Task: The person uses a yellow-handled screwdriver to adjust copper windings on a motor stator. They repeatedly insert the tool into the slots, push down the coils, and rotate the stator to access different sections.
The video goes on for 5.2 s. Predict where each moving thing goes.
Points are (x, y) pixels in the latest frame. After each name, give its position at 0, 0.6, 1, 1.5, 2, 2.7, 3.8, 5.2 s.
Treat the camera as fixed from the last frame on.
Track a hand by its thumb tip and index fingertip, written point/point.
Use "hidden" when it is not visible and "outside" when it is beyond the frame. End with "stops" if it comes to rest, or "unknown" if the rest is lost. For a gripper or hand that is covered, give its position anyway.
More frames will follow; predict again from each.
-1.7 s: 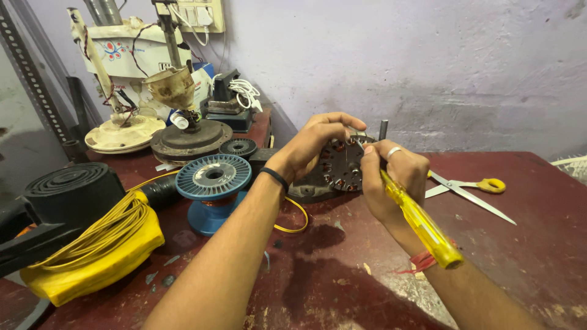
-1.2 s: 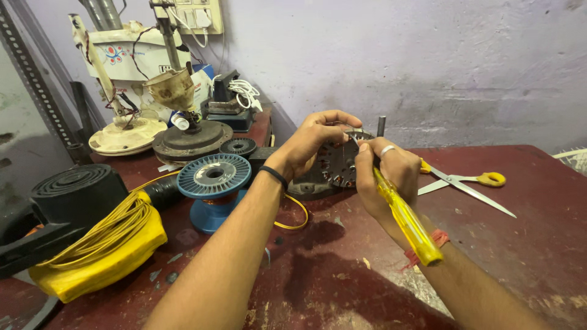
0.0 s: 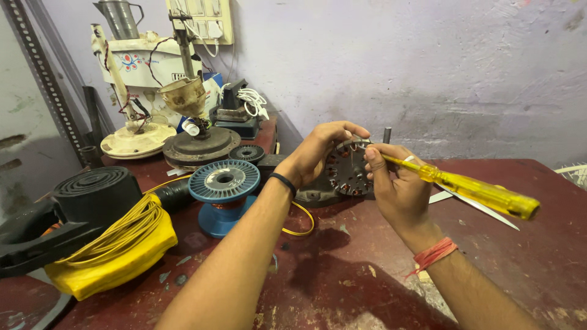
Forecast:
yellow-handled screwdriver: (445, 179) (470, 137) (419, 177) (395, 200) stops
left hand: (348, 135)/(365, 135) (356, 148)/(363, 133) (349, 137)/(348, 134) (356, 183)/(350, 194) (333, 163)/(335, 162) (356, 154)/(356, 144) (349, 147)/(369, 142) (358, 133)/(360, 134)
right hand: (371, 152)/(369, 149) (419, 153)/(419, 172) (406, 200)/(421, 210) (415, 150)/(420, 154) (359, 161)/(347, 149) (378, 142)/(381, 136) (367, 151)/(371, 154) (364, 157)/(365, 156)

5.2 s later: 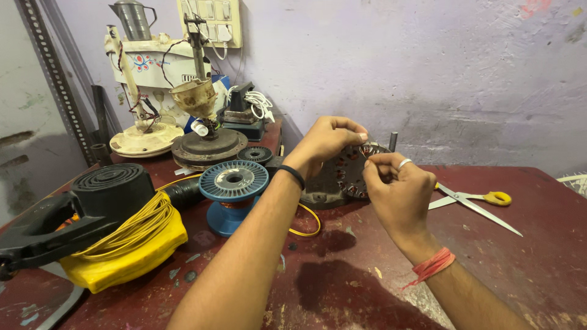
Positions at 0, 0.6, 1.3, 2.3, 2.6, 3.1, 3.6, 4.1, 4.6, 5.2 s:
yellow-handled screwdriver: (398, 204) (398, 204) (398, 204) (398, 204) (393, 204) (396, 191) (507, 139) (468, 131) (462, 128) (462, 127)
left hand: (363, 137)/(366, 138) (363, 149)/(365, 142) (359, 153)/(365, 151) (355, 151)/(364, 135) (353, 155)/(364, 137) (348, 157)/(364, 139) (351, 148)/(362, 132) (354, 149)/(364, 134) (355, 149)/(364, 135) (358, 153)/(367, 135)
right hand: (370, 161)/(371, 160) (372, 162)/(371, 161) (370, 168)/(371, 173) (395, 195)/(411, 204) (396, 210)/(403, 213) (393, 200)/(409, 197) (447, 130)/(444, 131) (402, 133)/(400, 139) (396, 133)/(396, 137) (414, 125)/(403, 138)

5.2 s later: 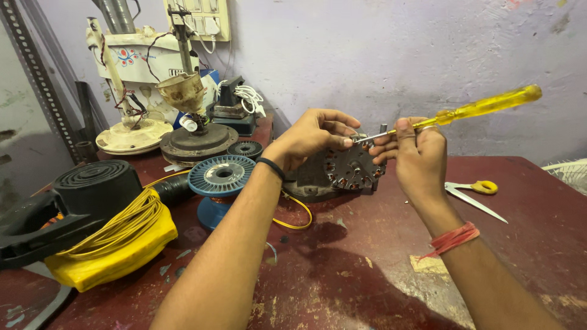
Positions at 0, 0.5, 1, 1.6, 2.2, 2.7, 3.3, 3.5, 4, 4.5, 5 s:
yellow-handled screwdriver: (449, 116) (453, 123) (456, 161) (449, 147) (396, 187) (396, 190) (394, 197) stops
left hand: (349, 145)/(358, 127) (350, 147)/(355, 131) (352, 146)/(355, 135) (354, 138)/(358, 123) (357, 145)/(359, 132) (356, 130)/(361, 130) (357, 143)/(360, 130) stops
right hand: (403, 116)/(392, 130) (392, 127)/(387, 134) (408, 141)/(404, 143) (424, 156)/(423, 174) (394, 198)/(414, 188) (356, 166)/(352, 154) (331, 181)/(339, 185) (320, 214)/(313, 213) (345, 179)/(332, 174) (351, 161)/(358, 162) (319, 203)/(325, 202)

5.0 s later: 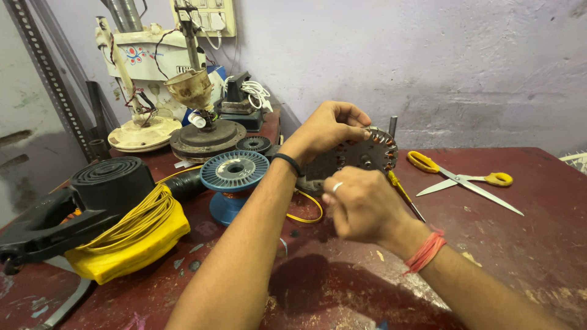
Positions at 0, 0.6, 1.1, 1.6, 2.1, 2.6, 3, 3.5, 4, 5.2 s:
left hand: (364, 137)/(365, 127) (349, 159)/(337, 165) (354, 169)/(351, 180) (371, 115)/(367, 132) (357, 116)/(354, 132) (364, 119)/(374, 127) (368, 114)/(371, 119) (357, 118)/(356, 123) (361, 120)/(364, 120) (373, 136)/(372, 124)
right hand: (329, 197)/(335, 196) (302, 237)/(306, 235) (371, 147)/(369, 134) (365, 143)/(369, 139) (363, 144)/(374, 144) (347, 163)/(342, 145) (349, 160)/(350, 153) (349, 163)/(356, 164) (362, 151)/(364, 147) (355, 159)/(360, 159)

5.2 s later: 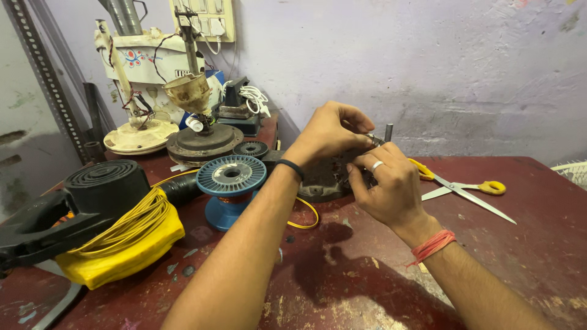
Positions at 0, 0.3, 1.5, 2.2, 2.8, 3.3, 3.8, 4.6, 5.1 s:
yellow-handled screwdriver: hidden hidden hidden hidden hidden (398, 201) (398, 201) (523, 108) (450, 120)
left hand: (369, 143)/(369, 130) (360, 142)/(363, 131) (355, 140)/(360, 138) (357, 142)/(359, 141) (355, 141)/(362, 138) (354, 143)/(355, 142) (352, 151)/(360, 143) (354, 152)/(362, 140) (356, 152)/(364, 140)
right hand: (351, 165)/(356, 166) (352, 165)/(357, 167) (350, 174)/(358, 178) (348, 172)/(355, 175) (342, 182)/(352, 189) (312, 216)/(322, 218) (403, 171)/(417, 174) (478, 112)/(497, 105) (392, 130)/(398, 124)

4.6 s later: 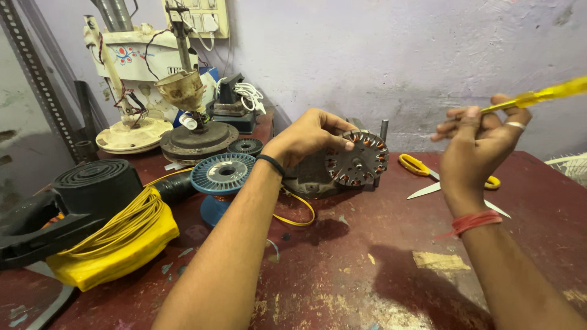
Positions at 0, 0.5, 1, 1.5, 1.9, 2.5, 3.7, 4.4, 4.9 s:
yellow-handled screwdriver: (518, 102) (445, 115) (443, 115) (440, 120) (442, 121) (449, 101) (438, 154) (416, 199) (417, 150)
left hand: (350, 149)/(358, 136) (351, 148)/(359, 136) (353, 148)/(361, 137) (353, 147)/(361, 137) (354, 147)/(364, 136) (355, 147)/(364, 136) (357, 140)/(359, 138) (356, 142)/(358, 137) (342, 166)/(319, 171)
right hand: (474, 107)/(492, 100) (387, 125)/(393, 119) (389, 125)/(393, 122) (388, 125)/(389, 122) (392, 125)/(394, 121) (396, 116)/(385, 120) (388, 136)/(387, 136) (383, 142)/(378, 142) (411, 162)/(422, 166)

